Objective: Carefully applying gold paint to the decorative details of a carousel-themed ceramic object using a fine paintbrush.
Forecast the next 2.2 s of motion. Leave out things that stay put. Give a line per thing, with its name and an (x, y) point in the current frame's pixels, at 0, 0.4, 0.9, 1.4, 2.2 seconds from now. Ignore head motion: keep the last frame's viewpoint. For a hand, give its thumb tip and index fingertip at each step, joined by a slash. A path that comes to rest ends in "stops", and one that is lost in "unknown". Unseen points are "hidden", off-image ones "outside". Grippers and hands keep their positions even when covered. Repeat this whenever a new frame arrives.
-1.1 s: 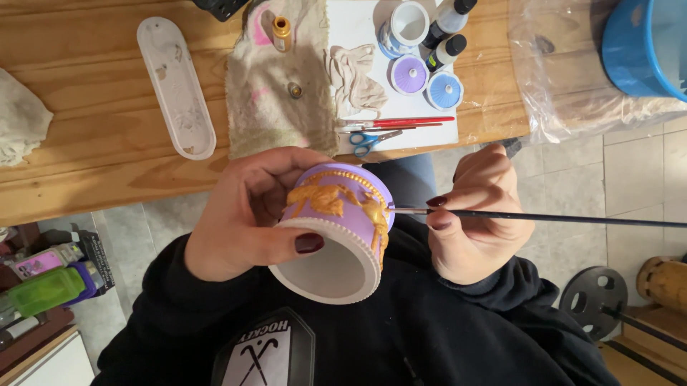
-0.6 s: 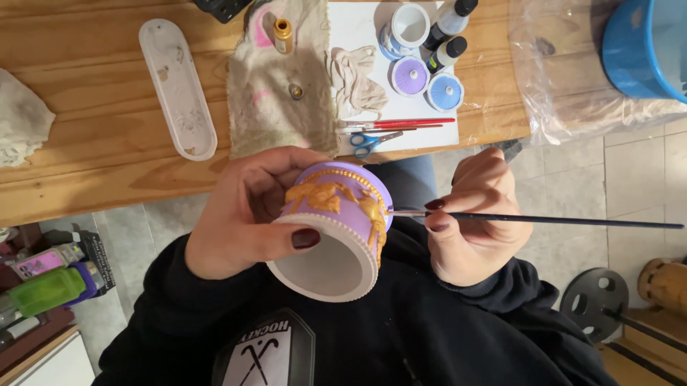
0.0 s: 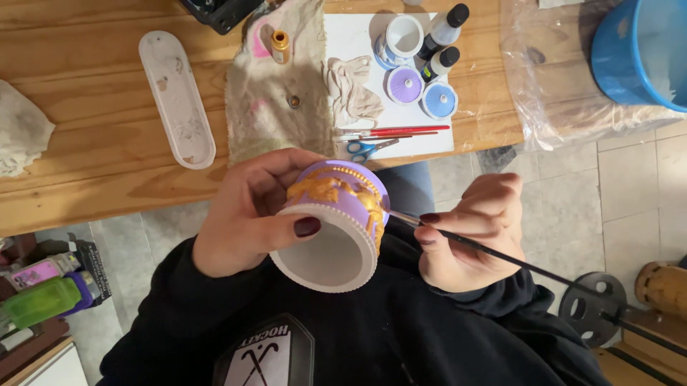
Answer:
purple and gold ceramic carousel pot: (331, 225) (331, 224) (333, 224) (302, 179) (242, 164)
fine black-handled paintbrush: (537, 272) (536, 273) (537, 274) (497, 123) (318, 116)
left hand: (312, 224)/(329, 167) (313, 222)/(331, 166) (314, 223)/(333, 166) (270, 169)/(293, 139) (205, 153)/(232, 138)
right hand: (403, 226)/(433, 219) (408, 223)/(434, 217) (411, 223)/(437, 218) (468, 128)/(463, 118) (310, 124)/(306, 120)

